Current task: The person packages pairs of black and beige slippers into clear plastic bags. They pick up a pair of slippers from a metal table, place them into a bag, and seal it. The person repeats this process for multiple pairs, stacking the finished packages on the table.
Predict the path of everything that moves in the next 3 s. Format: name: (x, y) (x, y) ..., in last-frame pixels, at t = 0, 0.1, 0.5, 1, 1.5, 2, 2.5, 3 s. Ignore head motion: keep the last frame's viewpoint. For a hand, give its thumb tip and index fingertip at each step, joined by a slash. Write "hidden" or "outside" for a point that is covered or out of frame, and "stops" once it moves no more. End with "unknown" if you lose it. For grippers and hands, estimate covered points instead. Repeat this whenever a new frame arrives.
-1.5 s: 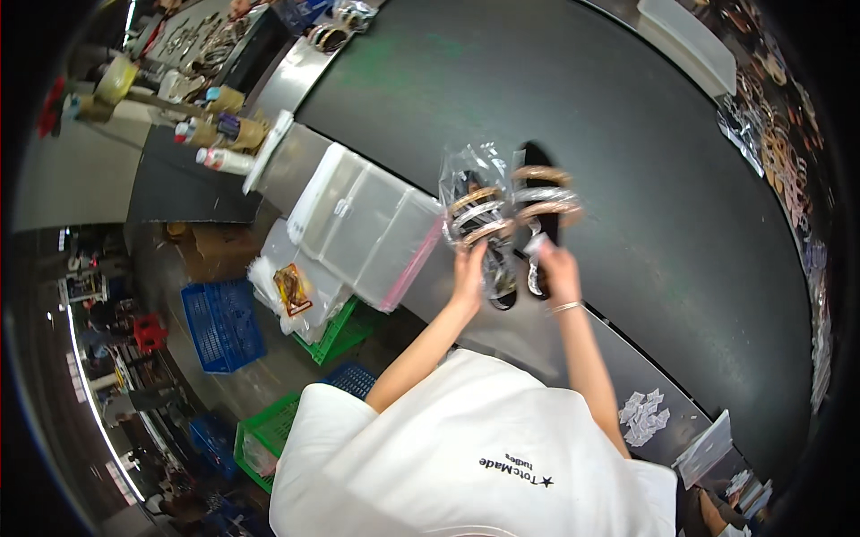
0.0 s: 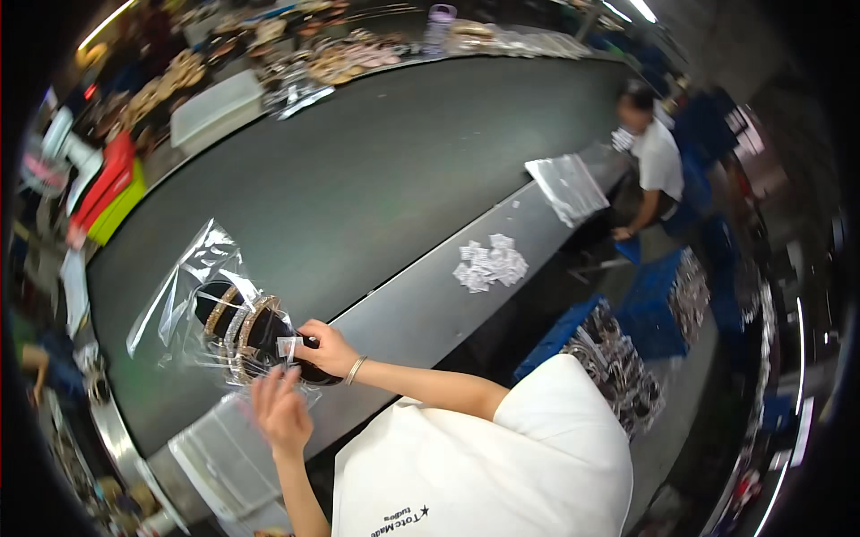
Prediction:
black and beige slipper in plastic sleeve: hidden hidden hidden (336, 349) (327, 331) (324, 331) (324, 331) (331, 349)
black and beige slipper: (258, 332) (269, 315) (303, 267) (354, 320) (346, 301) (357, 306) (357, 306) (360, 332)
clear plastic bag: (208, 311) (224, 283) (279, 266) (348, 325) (339, 307) (340, 320) (343, 324) (348, 335)
small white desiccant packet: (289, 346) (300, 334) (328, 287) hidden hidden hidden hidden hidden
left hand: (295, 391)/(294, 384) (279, 384)/(270, 379) (346, 371)/(350, 358) (373, 373)/(360, 359) (364, 371)/(369, 367) (348, 390)/(361, 385) (336, 405)/(341, 400) (309, 383)/(306, 380)
right hand: (289, 351)/(297, 341) (299, 337)/(308, 329) (326, 294)/(336, 296) (371, 328)/(373, 320) (376, 361)/(372, 353) (361, 391)/(365, 384) (529, 375)/(523, 372) (384, 342)/(389, 339)

